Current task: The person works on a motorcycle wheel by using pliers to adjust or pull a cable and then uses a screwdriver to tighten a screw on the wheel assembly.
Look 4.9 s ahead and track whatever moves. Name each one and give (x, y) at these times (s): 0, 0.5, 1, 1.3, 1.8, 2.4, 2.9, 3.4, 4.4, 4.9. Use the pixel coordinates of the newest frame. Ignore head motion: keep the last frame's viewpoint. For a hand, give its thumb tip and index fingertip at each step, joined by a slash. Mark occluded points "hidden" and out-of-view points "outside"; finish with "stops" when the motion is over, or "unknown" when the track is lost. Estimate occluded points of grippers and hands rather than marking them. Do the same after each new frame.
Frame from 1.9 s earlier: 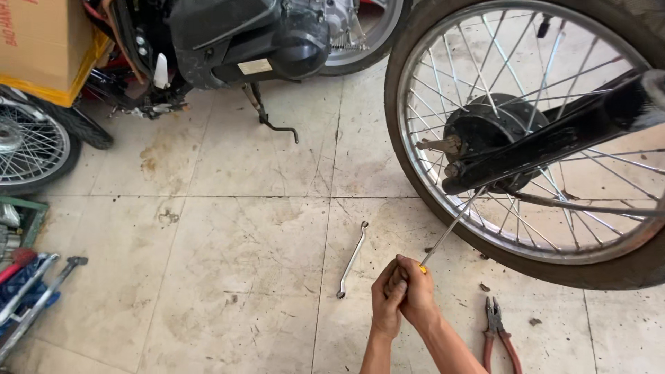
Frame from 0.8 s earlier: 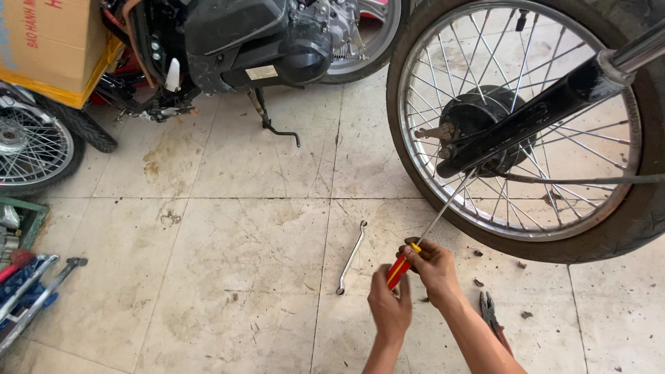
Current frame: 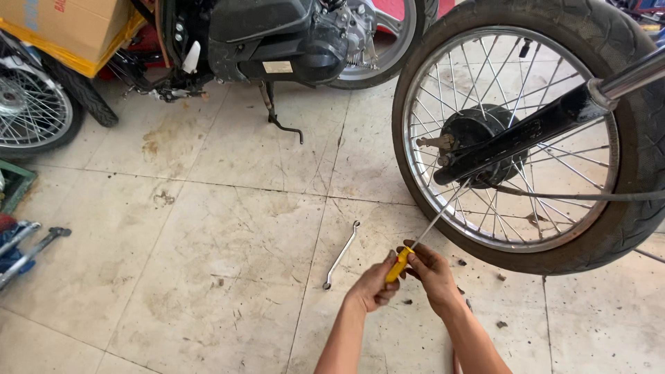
left hand: (394, 250)/(403, 275) (392, 243)/(400, 271) (391, 252)/(406, 275) (400, 277)/(390, 263) (395, 272)/(390, 263) (392, 270)/(399, 271) (379, 274)/(396, 288) (388, 280)/(394, 276) (375, 262)/(390, 286) (377, 267)/(398, 286)

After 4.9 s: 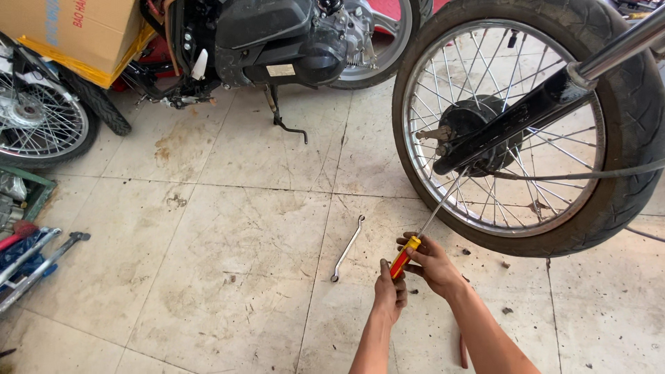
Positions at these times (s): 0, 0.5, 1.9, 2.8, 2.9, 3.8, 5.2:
left hand: (382, 259)/(402, 277) (388, 266)/(398, 271) (390, 269)/(394, 264) (389, 266)/(396, 269) (383, 263)/(402, 278) (385, 264)/(404, 286) (385, 268)/(409, 290)
right hand: (409, 251)/(405, 237) (401, 242)/(418, 243) (405, 239)/(418, 243) (407, 242)/(409, 239) (411, 248)/(405, 238) (413, 246)/(408, 241) (414, 253)/(415, 236)

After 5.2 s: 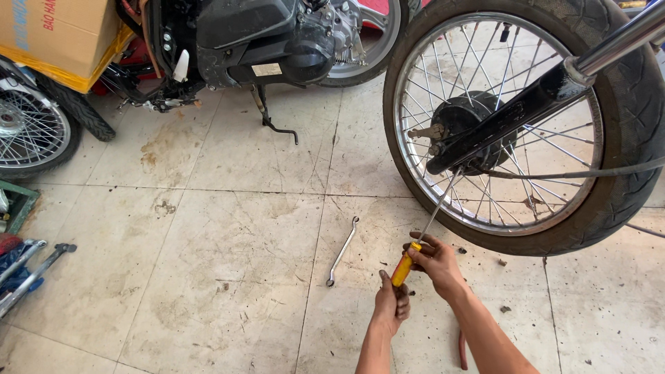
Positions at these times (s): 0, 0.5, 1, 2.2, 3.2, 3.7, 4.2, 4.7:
left hand: (380, 269)/(405, 291) (378, 267)/(399, 286) (396, 274)/(399, 281) (396, 278)/(394, 269) (378, 271)/(400, 284) (396, 277)/(398, 283) (402, 281)/(389, 269) (369, 267)/(401, 288)
right hand: (409, 253)/(409, 236) (409, 252)/(400, 241) (402, 243)/(416, 242) (402, 242)/(413, 244) (410, 251)/(407, 233) (398, 249)/(410, 244) (394, 242)/(415, 241) (401, 250)/(404, 235)

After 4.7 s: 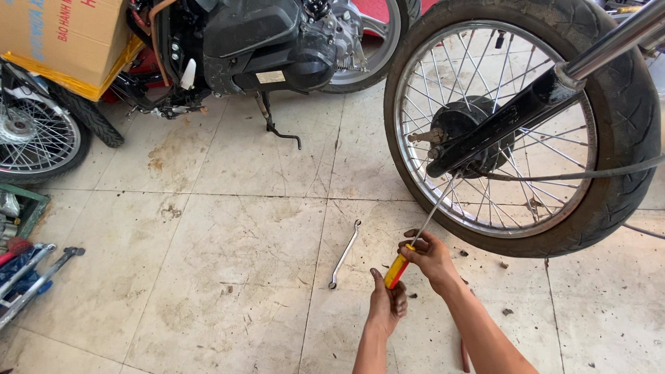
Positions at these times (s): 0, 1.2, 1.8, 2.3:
left hand: (371, 269)/(403, 289) (376, 270)/(402, 290) (379, 272)/(406, 290) (397, 274)/(400, 275)
right hand: (403, 252)/(405, 237) (406, 255)/(408, 239) (453, 202)/(447, 196) (465, 171)/(447, 175)

